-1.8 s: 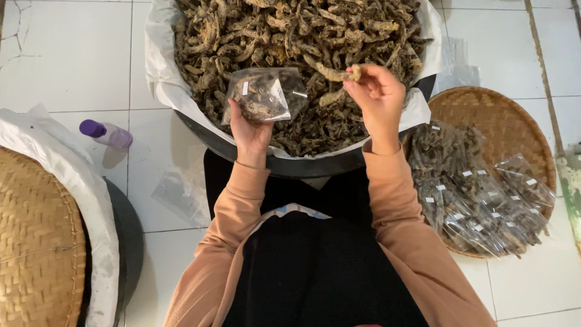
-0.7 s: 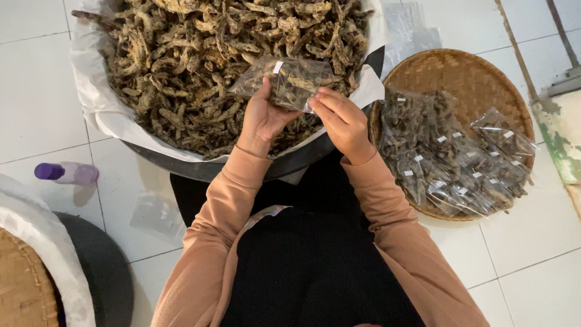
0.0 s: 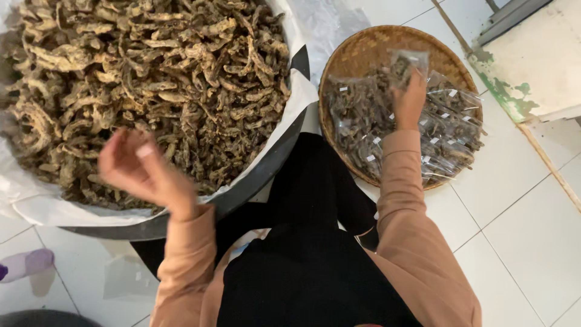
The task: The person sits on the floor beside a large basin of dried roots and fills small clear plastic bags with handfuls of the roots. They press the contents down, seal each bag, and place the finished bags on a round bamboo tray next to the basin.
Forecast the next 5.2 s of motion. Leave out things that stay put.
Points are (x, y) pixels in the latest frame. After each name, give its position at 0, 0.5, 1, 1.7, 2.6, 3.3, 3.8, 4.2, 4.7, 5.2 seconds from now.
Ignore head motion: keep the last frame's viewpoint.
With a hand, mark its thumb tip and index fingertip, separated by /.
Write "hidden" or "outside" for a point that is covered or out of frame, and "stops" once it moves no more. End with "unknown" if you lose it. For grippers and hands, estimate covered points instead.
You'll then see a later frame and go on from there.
clear plastic bag with white label: (409, 70) (441, 99) (431, 103) stops
clear plastic bag with white label: hidden hidden hidden (137, 164) (150, 137) (176, 141) (195, 175) (197, 189) (198, 179) (154, 157)
left hand: (144, 148)/(120, 145) (162, 255)/(107, 251) (150, 249)/(151, 246) (111, 197)/(109, 193) (136, 151)/(150, 161) (162, 178)/(149, 155) (191, 193)/(183, 156) (211, 218)/(164, 161) (180, 206)/(153, 143) (83, 189)/(110, 156)
right hand: (391, 84)/(413, 58) (421, 102)/(439, 90) (342, 97)/(349, 83) (275, 115)/(276, 103) (217, 174)/(206, 173) (229, 160)/(209, 148) (213, 194)/(194, 164) (186, 197)/(144, 194) (186, 184)/(145, 177) (197, 75)/(153, 19)

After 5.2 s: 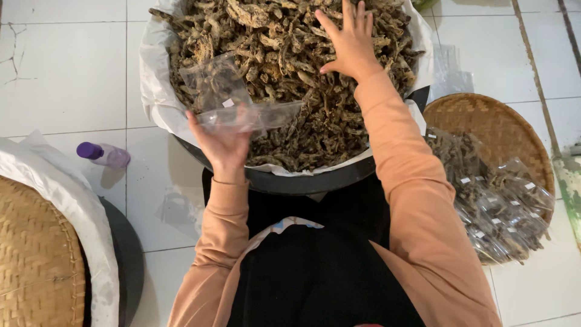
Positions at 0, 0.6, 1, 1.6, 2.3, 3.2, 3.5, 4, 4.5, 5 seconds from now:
clear plastic bag with white label: (250, 118) (271, 91) (267, 93) (271, 95) (282, 95) (280, 93) (284, 90) (280, 91) (286, 98) (262, 95)
handful of dried roots: hidden (338, 28) (360, 26) (325, 64) (294, 96) hidden hidden hidden hidden hidden
handful of dried roots: hidden hidden hidden hidden hidden (356, 37) (344, 41) (303, 58) (303, 94) (278, 107)
left hand: (189, 117)/(217, 101) (225, 104)/(251, 89) (223, 108)/(245, 93) (233, 103)/(257, 87) (242, 107)/(272, 89) (229, 109)/(256, 94) (234, 107)/(260, 91) (238, 107)/(266, 88) (240, 97)/(266, 80) (229, 88)/(244, 72)
right hand: (317, 69)/(314, 11) (357, 27)/(381, 16) (360, 39)/(362, 8) (344, 82)/(332, 50) (312, 89)/(296, 77) (347, 47)/(354, 28) (368, 30)/(370, 25) (313, 85)/(315, 80) (316, 107)/(317, 98) (310, 118)/(310, 118)

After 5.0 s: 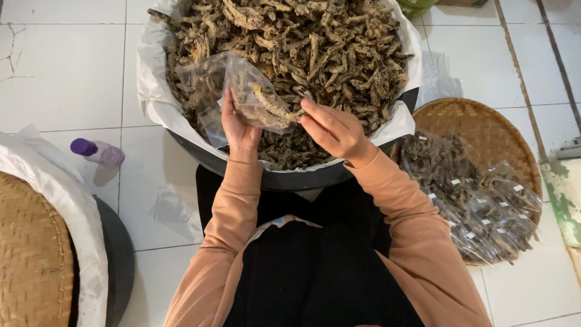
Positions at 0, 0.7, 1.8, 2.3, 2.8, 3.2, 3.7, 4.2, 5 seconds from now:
clear plastic bag with white label: (257, 94) (268, 97) (263, 96) (259, 95) (252, 99) (274, 95) (243, 95) (267, 99) (489, 128)
dried root piece: hidden hidden (316, 105) (286, 96) hidden hidden hidden hidden hidden
dried root piece: hidden hidden hidden hidden (317, 81) (293, 95) hidden hidden hidden
left hand: (225, 88)/(240, 74) (228, 96)/(247, 83) (224, 101)/(237, 88) (222, 104)/(237, 89) (219, 103)/(235, 86) (255, 99)/(271, 89) (211, 104)/(227, 87) (239, 105)/(258, 93) (264, 140)/(254, 99)
right hand: (303, 116)/(303, 115) (290, 115)/(279, 102) (314, 113)/(321, 102) (304, 93)/(300, 82) (325, 100)/(330, 87) (299, 110)/(298, 97) (280, 107)/(279, 93) (308, 104)/(314, 99) (461, 136)/(500, 123)

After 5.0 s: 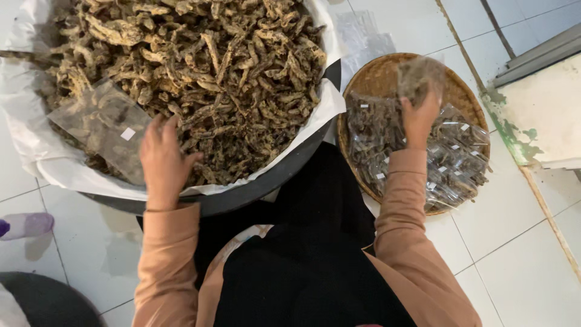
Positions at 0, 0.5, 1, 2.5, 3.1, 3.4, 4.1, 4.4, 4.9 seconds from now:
clear plastic bag with white label: (421, 80) (450, 125) (445, 135) stops
clear plastic bag with white label: (107, 127) (117, 121) (198, 112) (182, 193) (113, 149) (137, 143) (184, 111) (178, 112) (130, 121)
handful of dried roots: hidden hidden hidden hidden hidden hidden (233, 29) (190, 84) (155, 97)
left hand: (202, 155)/(174, 117) (171, 162)/(159, 140) (163, 112)/(163, 126) (167, 195)/(141, 133) (28, 190)/(41, 159) (79, 164)/(89, 152) (144, 131)/(173, 117) (142, 135)/(168, 111) (98, 160)/(117, 128)
right hand: (399, 93)/(431, 71) (443, 93)/(450, 93) (274, 167)/(265, 149) (185, 195)/(148, 188) (226, 140)/(178, 99) (228, 123)/(186, 118) (217, 54)/(235, 26) (180, 106)/(178, 81) (186, 96)/(179, 75)

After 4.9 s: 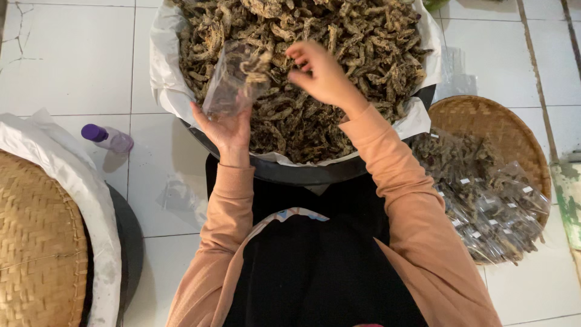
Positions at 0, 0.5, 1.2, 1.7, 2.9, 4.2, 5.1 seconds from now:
clear plastic bag with white label: (231, 81) (240, 90) (264, 83) (267, 95) (277, 91) (268, 101) (245, 87)
handful of dried roots: hidden hidden (354, 47) (309, 63) (286, 90) (279, 112) hidden
left hand: (192, 106)/(214, 84) (195, 106)/(224, 91) (221, 102)/(246, 85) (229, 105)/(259, 86) (233, 110)/(261, 88) (217, 94)/(246, 72) (206, 98)/(221, 79)
right hand: (285, 74)/(285, 54) (282, 132)/(257, 106) (334, 61)/(351, 36) (292, 94)/(309, 48) (307, 108)/(301, 84) (307, 134)/(309, 132) (297, 121)/(281, 111)

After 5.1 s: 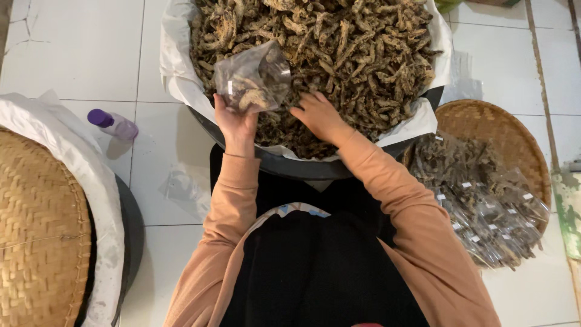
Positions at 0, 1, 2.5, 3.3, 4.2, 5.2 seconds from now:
clear plastic bag with white label: (252, 80) (280, 85) (267, 84) (255, 86) (246, 79) (263, 84)
left hand: (213, 89)/(229, 71) (241, 101)/(258, 85) (227, 92)/(247, 77) (216, 96)/(235, 81) (209, 96)/(230, 81) (227, 92)/(244, 78)
right hand: (302, 117)/(287, 106) (334, 88)/(344, 78) (333, 95)/(330, 88) (329, 99)/(326, 93) (299, 116)/(311, 97) (351, 108)/(350, 91)

